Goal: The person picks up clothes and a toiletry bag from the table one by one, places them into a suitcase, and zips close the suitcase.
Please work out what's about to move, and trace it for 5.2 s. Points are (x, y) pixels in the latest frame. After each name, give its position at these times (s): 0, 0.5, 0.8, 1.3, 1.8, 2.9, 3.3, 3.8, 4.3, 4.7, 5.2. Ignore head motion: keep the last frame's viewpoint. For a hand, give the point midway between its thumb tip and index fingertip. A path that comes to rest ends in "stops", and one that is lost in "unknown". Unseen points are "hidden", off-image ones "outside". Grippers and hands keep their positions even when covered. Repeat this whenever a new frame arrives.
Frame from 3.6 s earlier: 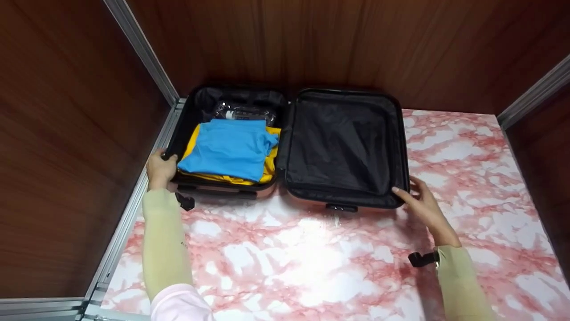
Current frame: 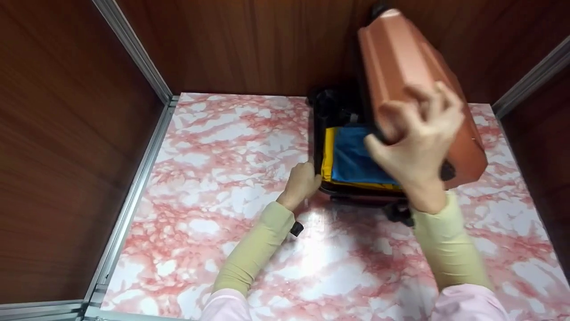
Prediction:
rose-gold hard-shell suitcase: (392, 125) (383, 131) stops
left hand: (321, 168) (319, 173) (319, 174) (320, 172) (324, 165) (309, 145) (356, 155) (365, 165) stops
right hand: (385, 115) (317, 160) (318, 166) (317, 171) (364, 154) (446, 171) (449, 173) (453, 180) (449, 197) (444, 204) (435, 209)

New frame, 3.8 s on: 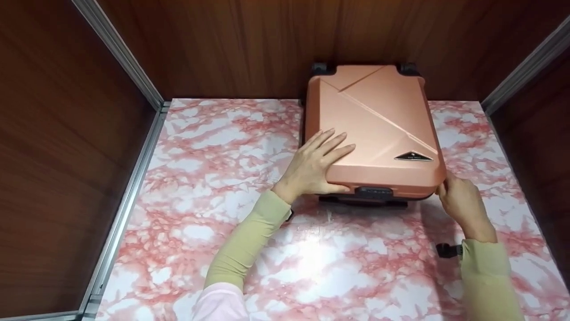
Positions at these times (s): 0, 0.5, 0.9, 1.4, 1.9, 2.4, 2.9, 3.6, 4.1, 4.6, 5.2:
rose-gold hard-shell suitcase: (372, 133) (373, 133) (373, 133) (373, 133) (373, 132) (373, 132) (373, 132) (372, 132) (366, 136) (352, 141) (339, 128)
left hand: (356, 165) (356, 165) (357, 165) (357, 165) (358, 165) (357, 165) (355, 153) (348, 122) (340, 136) (343, 153) (350, 155)
right hand: (444, 178) (441, 195) (436, 202) (427, 207) (381, 205) (329, 201) (329, 201) (334, 204) (350, 214) (377, 216) (413, 168)

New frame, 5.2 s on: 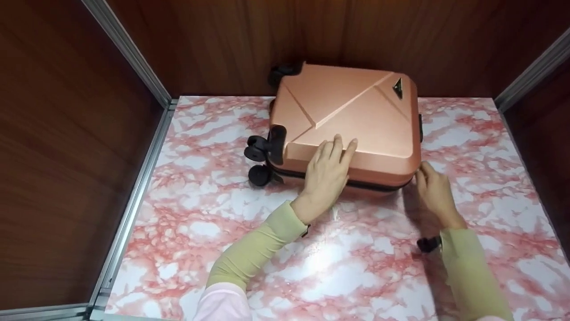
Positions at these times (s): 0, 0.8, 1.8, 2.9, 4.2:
left hand: (355, 154) (351, 148) (349, 149) (357, 141) (356, 141)
right hand: (421, 167) (421, 162) (410, 190) (420, 162) (347, 180)

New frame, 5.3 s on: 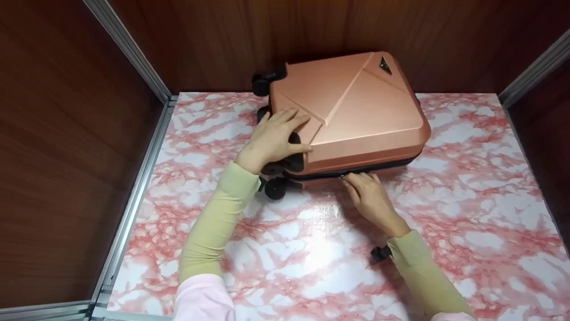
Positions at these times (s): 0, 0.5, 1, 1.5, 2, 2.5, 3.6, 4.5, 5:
rose-gold hard-shell suitcase: (347, 116) (358, 123) (352, 122) (333, 126) stops
left hand: (316, 129) (310, 135) (316, 152) (331, 168) (333, 161) stops
right hand: (348, 181) (380, 180) (399, 169) (400, 146) (400, 140) (401, 141) (406, 183) (392, 204) (359, 201)

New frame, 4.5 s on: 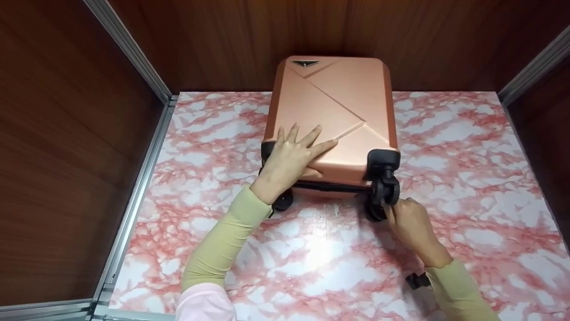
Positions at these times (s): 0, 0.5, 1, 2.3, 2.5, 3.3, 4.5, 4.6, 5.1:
rose-gold hard-shell suitcase: (330, 125) (331, 125) (331, 126) (332, 126) (332, 125) (326, 138) stops
left hand: (334, 156) (334, 156) (335, 156) (294, 122) (295, 128) (329, 170) (330, 163) unknown
right hand: (392, 201) (359, 199) (341, 197) (347, 199) (355, 197) (403, 161) (406, 165) (405, 172) (399, 211)

